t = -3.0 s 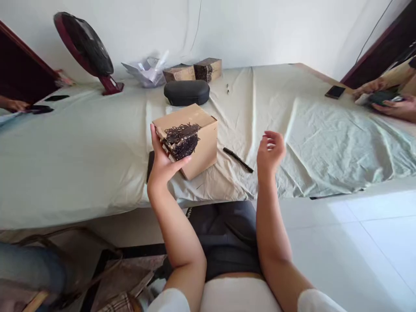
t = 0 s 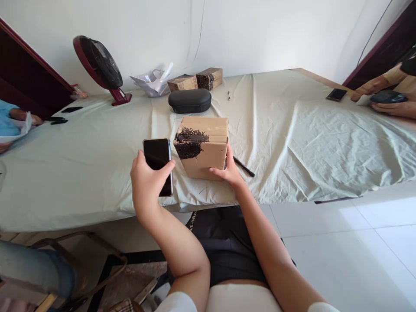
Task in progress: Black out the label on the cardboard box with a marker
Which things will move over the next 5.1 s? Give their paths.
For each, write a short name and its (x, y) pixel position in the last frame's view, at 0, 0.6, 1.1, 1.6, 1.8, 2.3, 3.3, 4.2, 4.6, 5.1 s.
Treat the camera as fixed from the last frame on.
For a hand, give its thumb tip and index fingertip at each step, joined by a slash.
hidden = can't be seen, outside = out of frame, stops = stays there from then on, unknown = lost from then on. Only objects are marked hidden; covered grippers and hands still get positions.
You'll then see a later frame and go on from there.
cardboard box with black scribbles: (202, 147) (201, 148) (203, 131) (223, 146) (219, 146) (239, 137) (205, 159) (198, 157) (178, 142) (198, 130)
black smartphone: hidden (168, 168) (162, 175) (162, 175) (165, 173) (169, 170) (156, 165) (147, 169) stops
right hand: (209, 171)/(225, 138) (209, 171)/(224, 139) (232, 163)/(236, 135) (245, 170)/(249, 149) (242, 171)/(247, 149) (254, 155)/(258, 140) (229, 170)/(232, 142) unknown

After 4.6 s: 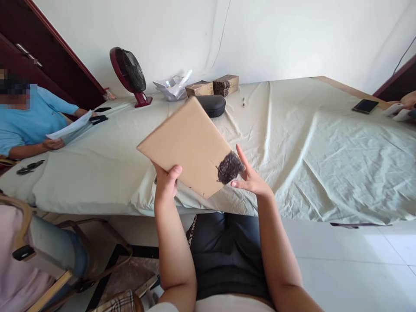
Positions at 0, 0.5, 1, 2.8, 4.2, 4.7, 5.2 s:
cardboard box with black scribbles: (190, 147) (210, 137) (218, 143) (216, 161) (208, 160) (215, 161) (228, 164)
black marker: hidden hidden hidden hidden (245, 169) (269, 158) (282, 177)
left hand: (184, 168)/(159, 139) (178, 169)/(178, 147) (196, 174)/(191, 152) (196, 163)/(189, 139) (196, 164)/(190, 147) (203, 179)/(188, 143) (212, 198)/(197, 145)
right hand: (230, 187)/(234, 144) (236, 170)/(239, 140) (239, 162)/(244, 139) (229, 176)/(231, 150) (251, 174)/(248, 167) (259, 160)/(262, 150) (242, 175)/(241, 176)

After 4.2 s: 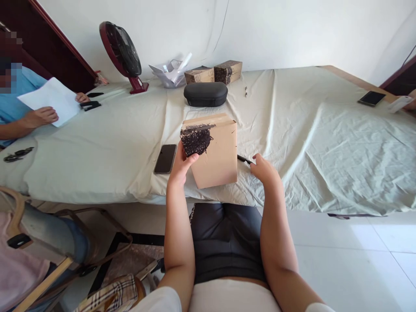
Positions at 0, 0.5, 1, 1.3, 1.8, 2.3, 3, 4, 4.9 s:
cardboard box with black scribbles: (210, 150) (217, 151) (232, 153) (232, 153) (230, 152) (230, 153) (203, 146) stops
black marker: (246, 160) (270, 149) (295, 167) (298, 158) (294, 145) (299, 142) (292, 151) (267, 159) (244, 161)
left hand: (198, 154)/(191, 136) (205, 169)/(189, 132) (214, 188)/(200, 133) (216, 188)/(200, 133) (215, 186)/(199, 133) (214, 186)/(199, 134) (200, 165)/(178, 132) stops
right hand: (253, 165)/(250, 159) (265, 149)/(269, 139) (251, 163)/(249, 165) (259, 153)/(252, 161) (269, 142)/(260, 154) (273, 143)/(264, 160) (272, 153)/(273, 134) (263, 154)/(264, 148) (242, 161)/(239, 155)

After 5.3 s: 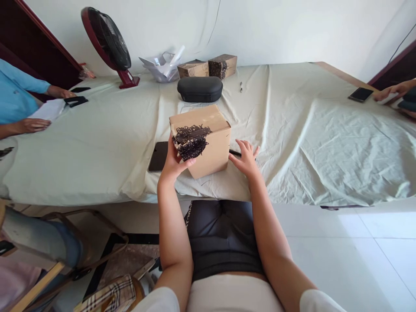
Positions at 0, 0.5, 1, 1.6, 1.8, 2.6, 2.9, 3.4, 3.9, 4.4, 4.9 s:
cardboard box with black scribbles: (201, 141) (201, 142) (234, 131) (279, 116) (253, 121) (230, 124) (228, 124) (228, 129) (194, 143) (188, 143) (190, 143)
black smartphone: (159, 156) (161, 154) (163, 160) (150, 151) (165, 147) (209, 143) (199, 141) (163, 144) (160, 148) (155, 154) (155, 154)
black marker: (237, 154) (237, 154) (237, 154) (237, 154) (237, 154) (237, 154) (237, 154) (237, 154) (237, 154) (232, 150) (227, 147)
left hand: (195, 161)/(179, 132) (176, 155)/(168, 148) (173, 163)/(151, 157) (163, 149)/(147, 146) (183, 148)/(161, 141) (223, 151)/(196, 129) (213, 150)/(185, 128) (172, 146)/(157, 144) unknown
right hand: (228, 154)/(233, 141) (211, 170)/(224, 134) unknown

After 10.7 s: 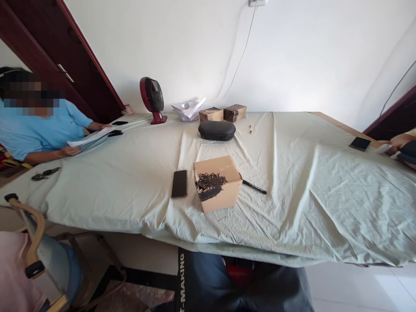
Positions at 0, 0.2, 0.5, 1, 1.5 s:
cardboard box with black scribbles: (218, 183) (218, 183) (218, 183) (227, 175) (232, 175)

